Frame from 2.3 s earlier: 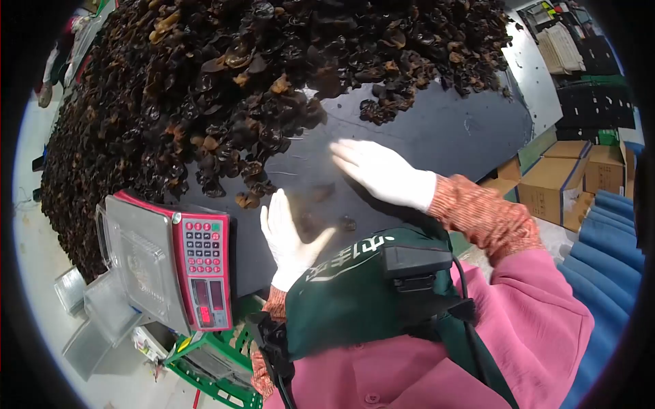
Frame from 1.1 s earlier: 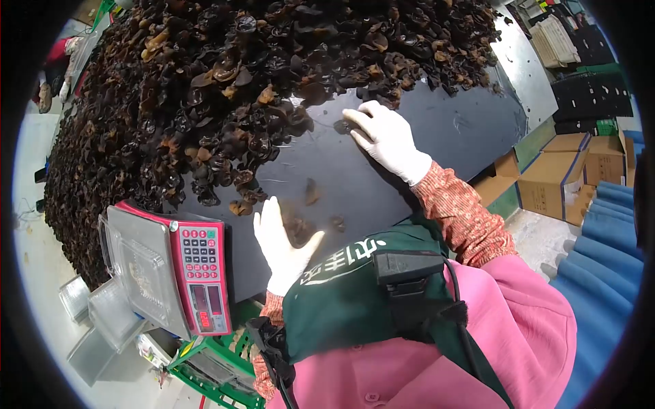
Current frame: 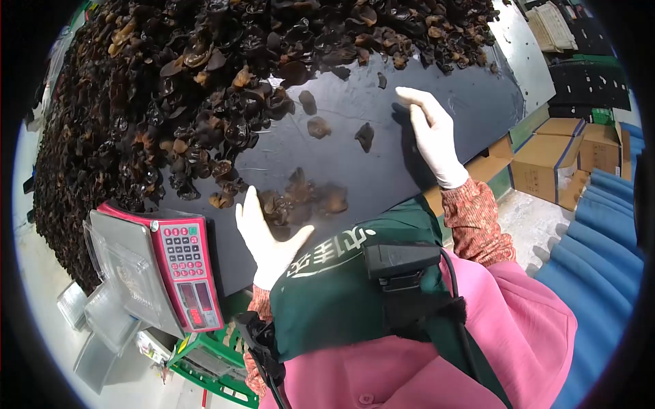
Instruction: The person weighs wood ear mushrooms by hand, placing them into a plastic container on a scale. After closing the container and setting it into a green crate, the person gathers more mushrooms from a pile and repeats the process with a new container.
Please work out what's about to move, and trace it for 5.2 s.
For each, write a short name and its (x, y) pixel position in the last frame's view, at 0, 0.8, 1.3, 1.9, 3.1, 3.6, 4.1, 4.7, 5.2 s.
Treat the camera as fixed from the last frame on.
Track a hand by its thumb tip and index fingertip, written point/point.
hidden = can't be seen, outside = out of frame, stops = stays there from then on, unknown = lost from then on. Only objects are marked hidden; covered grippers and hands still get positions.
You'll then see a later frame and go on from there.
small bunch of wood ear mushrooms: (302, 201) (302, 201) (284, 225) (289, 223) (289, 223) (289, 223) (275, 230) (280, 224) (260, 220)
left hand: (304, 228)/(253, 189) (306, 226)/(252, 190) (304, 228)/(255, 195) (248, 240)/(217, 228) (245, 241)/(219, 220) (250, 239)/(221, 221) (239, 244)/(213, 226) stops
right hand: (414, 106)/(401, 94) (308, 114)/(300, 95) (291, 219)/(277, 218) (277, 188)/(264, 195) (312, 170)/(297, 163) (269, 176)/(249, 166) (264, 222)/(245, 229) (243, 140)/(227, 115) (310, 219)/(296, 216)

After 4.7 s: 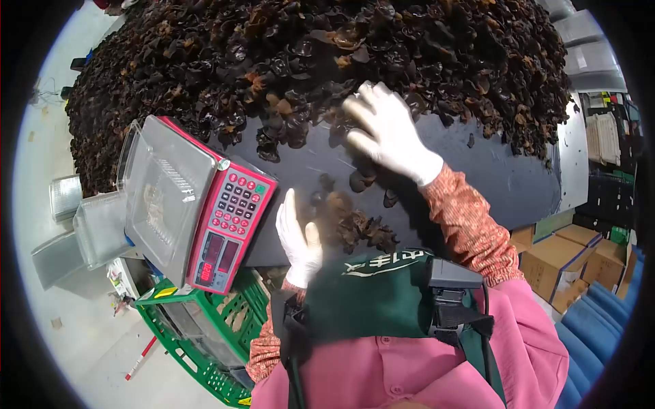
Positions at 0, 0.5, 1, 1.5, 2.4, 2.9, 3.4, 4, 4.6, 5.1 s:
small bunch of wood ear mushrooms: (350, 221) (351, 209) (332, 226) (332, 226) (349, 223) (360, 227) (361, 221) (357, 210) (348, 221) (322, 230)
left hand: (308, 220)/(290, 193) (312, 221)/(285, 193) (310, 224)/(288, 196) (304, 224)/(285, 196) (341, 245)/(302, 197) (349, 247)/(324, 197) (360, 232)/(335, 185) (353, 241)/(317, 184) (342, 249)/(299, 197) (343, 244)/(300, 200)
right hand: (357, 134)/(355, 106) (387, 227)/(380, 219) (313, 197)/(298, 179) (482, 224)/(477, 212) (381, 233)/(372, 202) (382, 243)/(385, 189) (376, 214)/(375, 179) (378, 198)/(380, 167) (485, 225)/(484, 218) (333, 232)/(339, 220)

